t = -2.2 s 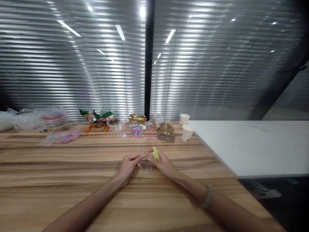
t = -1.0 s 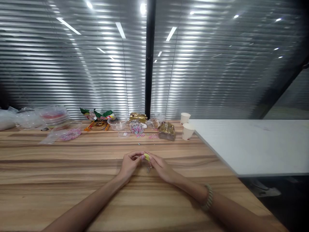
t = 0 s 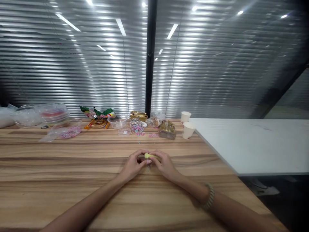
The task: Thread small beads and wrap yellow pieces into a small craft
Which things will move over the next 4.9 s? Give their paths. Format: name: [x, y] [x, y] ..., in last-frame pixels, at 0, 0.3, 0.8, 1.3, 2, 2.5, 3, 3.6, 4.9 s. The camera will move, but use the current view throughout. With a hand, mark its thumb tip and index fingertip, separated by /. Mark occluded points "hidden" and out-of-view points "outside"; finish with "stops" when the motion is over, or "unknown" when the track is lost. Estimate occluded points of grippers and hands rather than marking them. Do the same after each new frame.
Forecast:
yellow folded paper strip: [149, 156] [152, 151] [150, 153] [148, 159] [152, 159] [154, 155] [158, 149] [154, 156] [156, 152]
left hand: [150, 161]/[151, 154] [150, 158]/[153, 162] [147, 154]/[146, 161] [146, 154]/[147, 156] [147, 155]/[148, 153] [152, 163]/[151, 161] [151, 167]/[149, 168] [148, 158]/[147, 160] [151, 163]/[150, 168]
right hand: [151, 158]/[147, 155] [155, 152]/[153, 157] [154, 155]/[151, 157] [151, 161]/[149, 163] [151, 160]/[147, 158] [153, 153]/[151, 154] [155, 151]/[154, 150] [149, 160]/[151, 161] [149, 160]/[151, 153]

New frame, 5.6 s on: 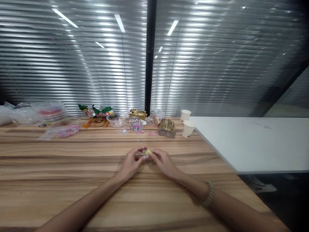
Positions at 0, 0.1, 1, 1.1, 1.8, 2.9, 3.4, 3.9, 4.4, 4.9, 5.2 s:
left hand: [147, 156]/[147, 149] [147, 158]/[148, 150] [149, 157]/[151, 163] [150, 162]/[153, 164] [146, 154]/[145, 161] [147, 154]/[152, 157] [147, 155]/[150, 152] [146, 156]/[145, 152] [147, 157]/[148, 154] [147, 156]/[145, 156] [145, 154]/[144, 152]
right hand: [151, 153]/[146, 155] [150, 154]/[145, 156] [154, 150]/[153, 156] [155, 149]/[153, 155] [149, 159]/[147, 164] [153, 155]/[148, 152] [153, 153]/[150, 152] [151, 156]/[150, 150] [151, 156]/[150, 154] [151, 156]/[150, 153] [151, 155]/[149, 151]

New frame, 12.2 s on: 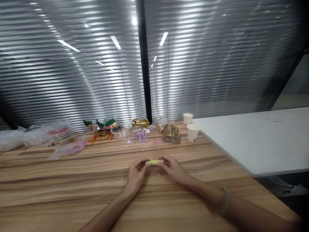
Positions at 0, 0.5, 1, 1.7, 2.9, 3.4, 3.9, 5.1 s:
left hand: [150, 163]/[150, 160] [150, 163]/[149, 160] [148, 161]/[146, 157] stops

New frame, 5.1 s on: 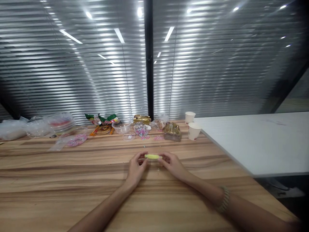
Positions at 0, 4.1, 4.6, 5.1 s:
yellow folded paper strip: [153, 157] [29, 152] stops
left hand: [148, 159]/[148, 153] [140, 138]/[141, 138] [143, 138]/[144, 139] [142, 140]/[142, 141]

